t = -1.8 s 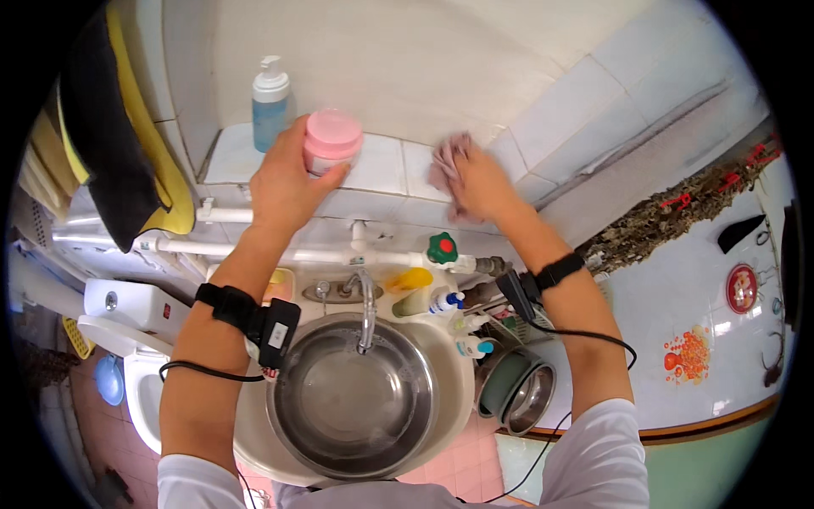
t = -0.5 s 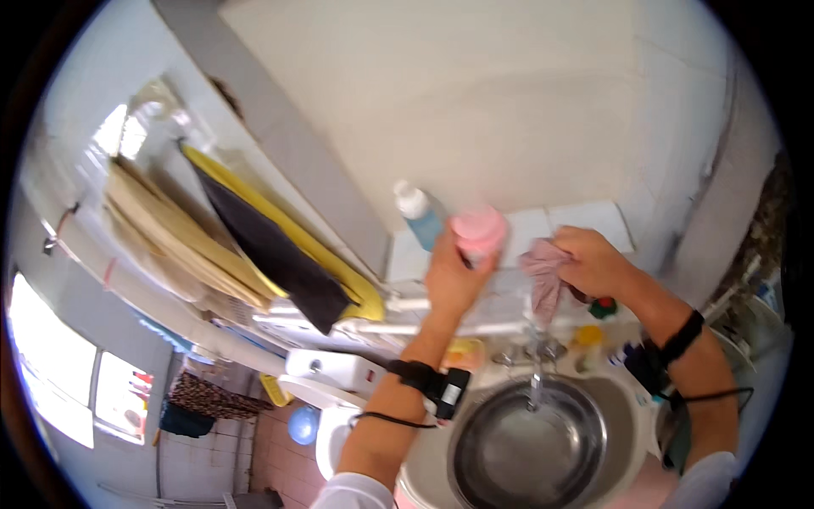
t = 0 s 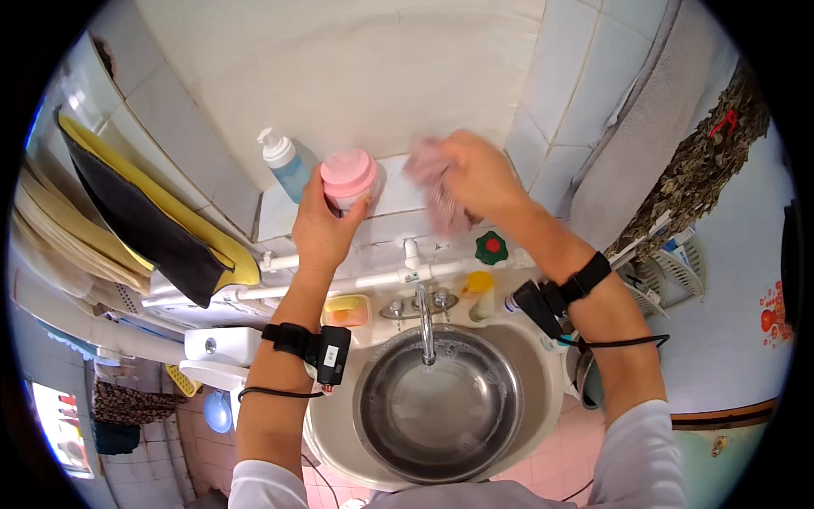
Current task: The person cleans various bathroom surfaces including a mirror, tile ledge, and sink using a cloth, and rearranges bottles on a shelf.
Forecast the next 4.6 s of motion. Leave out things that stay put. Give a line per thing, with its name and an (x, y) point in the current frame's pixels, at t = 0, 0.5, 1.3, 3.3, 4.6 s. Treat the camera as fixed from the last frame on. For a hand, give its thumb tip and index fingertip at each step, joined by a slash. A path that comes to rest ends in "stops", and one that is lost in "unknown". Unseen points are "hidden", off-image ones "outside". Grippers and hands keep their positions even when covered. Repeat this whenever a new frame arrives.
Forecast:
pink cleaning cloth: (438, 185) (437, 177) (378, 220) (485, 266) (435, 183)
pink jar: (348, 178) (352, 178) (325, 198) (390, 181) (499, 154)
left hand: (353, 213)/(313, 179) (351, 210)/(310, 179) (322, 241)/(287, 208) (411, 226)/(369, 183) (284, 188)/(254, 176)
right hand: (437, 188)/(419, 186) (427, 174)/(422, 159) (381, 224)/(370, 209) (490, 277)/(471, 261) (434, 193)/(428, 177)

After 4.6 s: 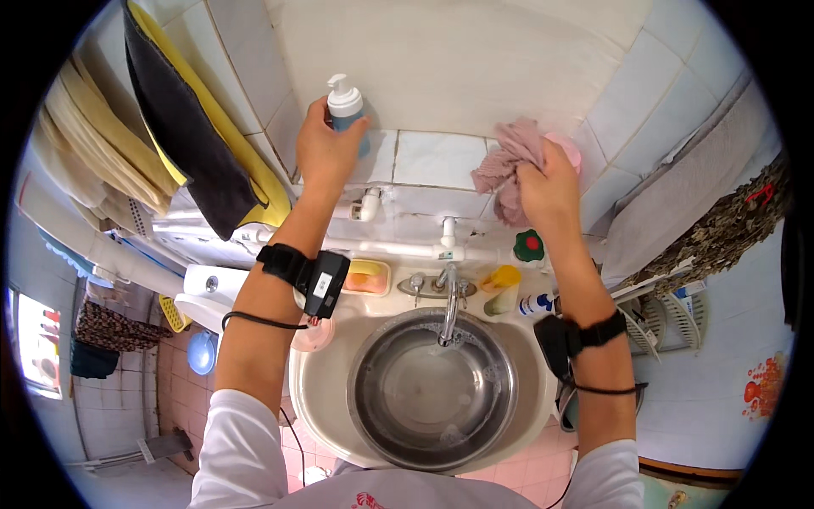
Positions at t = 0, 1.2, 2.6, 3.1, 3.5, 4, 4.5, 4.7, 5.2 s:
pink cleaning cloth: (509, 168) (288, 157) (575, 358) (566, 334) (505, 217) (311, 170) (299, 413) (318, 441) (329, 457)
blue foam pump bottle: (346, 115) (224, 205) (513, 138) stops
left hand: (351, 133)/(320, 114) (198, 232)/(180, 199) (551, 169)/(524, 134) (469, 199)/(453, 168) (330, 342)/(326, 328) (229, 365)/(226, 354) (227, 370)/(219, 350) (230, 355)/(224, 341) (250, 365)/(247, 349)
right hand: (506, 177)/(503, 161) (282, 170)/(267, 166) (574, 376)/(568, 347) (566, 347)/(563, 317) (503, 232)/(492, 204) (313, 177)/(308, 161) (305, 416)/(301, 385) (321, 444)/(319, 416) (333, 463)/(325, 438)

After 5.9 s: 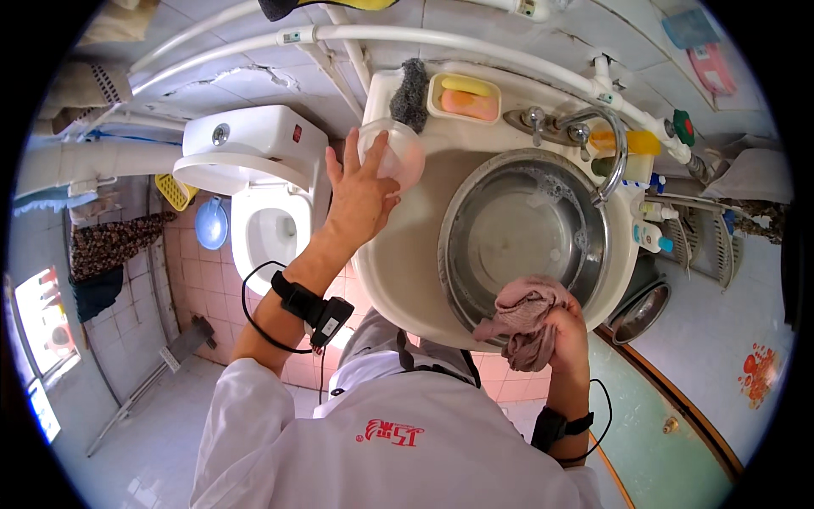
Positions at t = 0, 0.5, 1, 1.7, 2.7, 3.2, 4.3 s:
pink cleaning cloth: (524, 321) (513, 306) (504, 306) (521, 338) (533, 352) (599, 382) (647, 387)
clear round plastic container: (390, 155) (388, 159) (389, 160) (379, 160) (426, 176) (513, 79) outside
left hand: (377, 217)/(380, 204) (366, 216)/(370, 197) (342, 215)/(344, 204) (348, 226)/(342, 212) (375, 223)/(340, 195) (628, 96)/(567, 87) (738, 122)/(725, 58)
right hand: (534, 328)/(521, 296) (522, 315)/(508, 282) (511, 313)/(498, 279) (527, 345)/(517, 310) (540, 360)/(525, 329) (595, 397)/(587, 368) (646, 396)/(646, 369)

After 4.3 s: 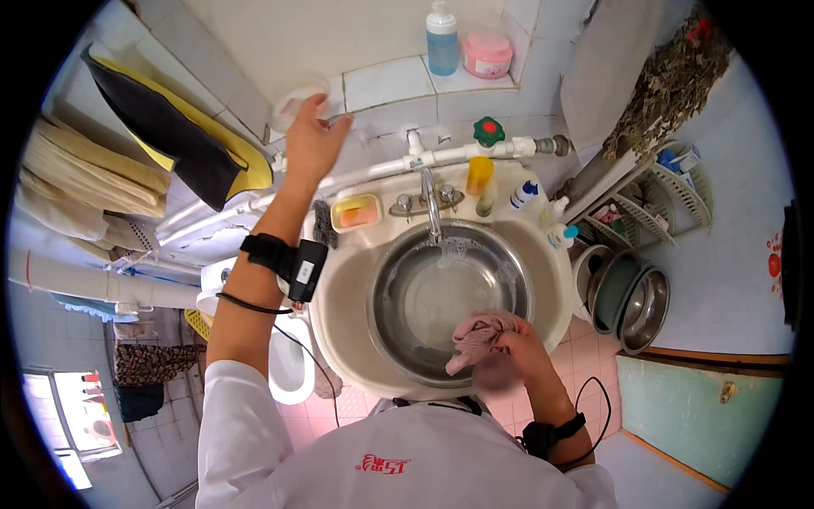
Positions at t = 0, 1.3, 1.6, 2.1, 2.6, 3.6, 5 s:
pink cleaning cloth: (481, 344) (510, 407) (477, 432) (464, 372) (433, 330) (383, 343) (416, 336)
green tube: (486, 200) (486, 200) (486, 200) (486, 200) (488, 194) (423, 64) (391, 49)
left hand: (337, 131)/(312, 111) (415, 349)/(408, 345) (402, 354)/(397, 352) (441, 372)/(449, 354) (419, 337)/(421, 322) (369, 351)/(377, 344) (402, 333)/(407, 331)
right hand: (485, 352)/(465, 327) (508, 409)/(497, 387) (477, 433)/(466, 410) (459, 368)/(448, 348) (489, 231)/(504, 218) (343, 84)/(370, 91) (542, 245)/(553, 237)

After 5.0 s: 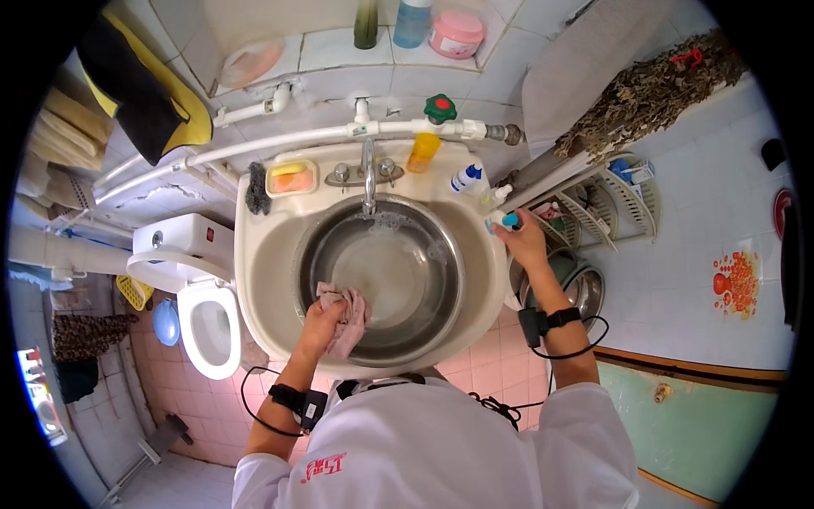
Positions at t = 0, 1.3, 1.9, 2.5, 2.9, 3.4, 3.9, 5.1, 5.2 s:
pink cleaning cloth: (346, 317) (290, 326) (335, 307) (327, 308) (295, 325) (311, 313) (352, 302) (312, 317) (315, 313)
white bottle with teal cap: (501, 221) (382, 23) stops
small clear spray bottle: (495, 197) (495, 197) (495, 197) (457, 125) (325, 11) (318, 14) stops
white bottle with dark blue cap: (466, 178) (466, 178) (466, 178) (466, 178) (466, 178) (466, 178) (465, 180) (333, 27) (334, 29)
left hand: (331, 313)/(336, 311) (279, 328)/(285, 328) (324, 311)/(329, 306) (315, 315)/(319, 311) (283, 333)/(289, 331) (298, 320)/(304, 314) (339, 308)/(344, 304) (299, 324)/(305, 320) (302, 318)/(308, 314)
right hand: (486, 234)/(499, 227) (325, 38)/(361, 19) (479, 186)/(498, 176) (399, 134)/(420, 116) (238, 31)/(272, 10) (284, 66)/(310, 44) (454, 171)/(464, 167) (269, 20)/outside (298, 33)/(319, 16)

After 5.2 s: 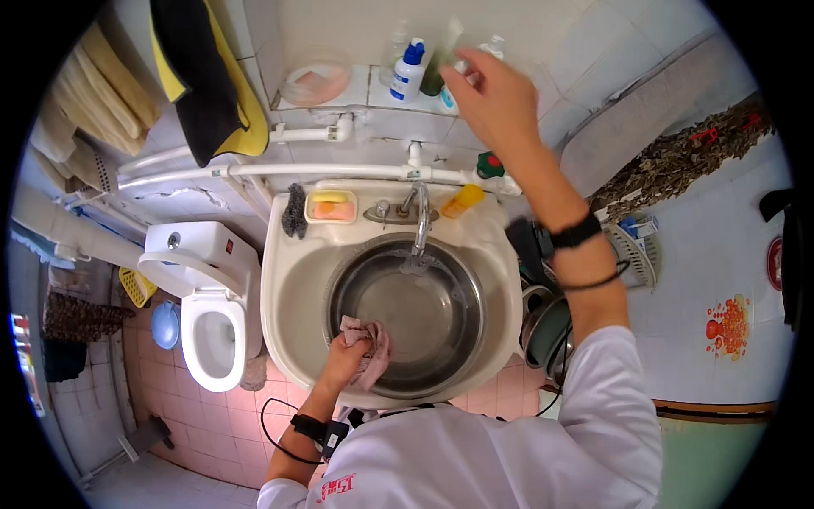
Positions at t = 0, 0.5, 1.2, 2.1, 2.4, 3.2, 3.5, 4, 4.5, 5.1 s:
pink cleaning cloth: (369, 349) (401, 344) (389, 347) (384, 350) (395, 349) (421, 329) (426, 325) (410, 327) (366, 343) (286, 385)
yellow-orange bottle: (462, 201) (465, 200) (523, 96) (499, 70) (504, 74) hidden hidden hidden (477, 73) (477, 73)
left hand: (356, 353)/(361, 349) (388, 347)/(391, 343) (377, 352)/(380, 348) (371, 355)/(374, 350) (381, 351)/(384, 347) (410, 331)/(413, 329) (415, 327)/(417, 325) (403, 332)/(405, 330) (362, 352)/(365, 352) (284, 386)/(291, 379)
right hand: (429, 91)/(446, 78) (463, 215)/(474, 202) (520, 105)/(521, 104) (467, 116)/(503, 93) (477, 119)/(510, 100) (457, 227)/(448, 211) (456, 228)/(450, 216) (462, 252)/(461, 247) (433, 263)/(435, 264) (127, 364)/(118, 358)

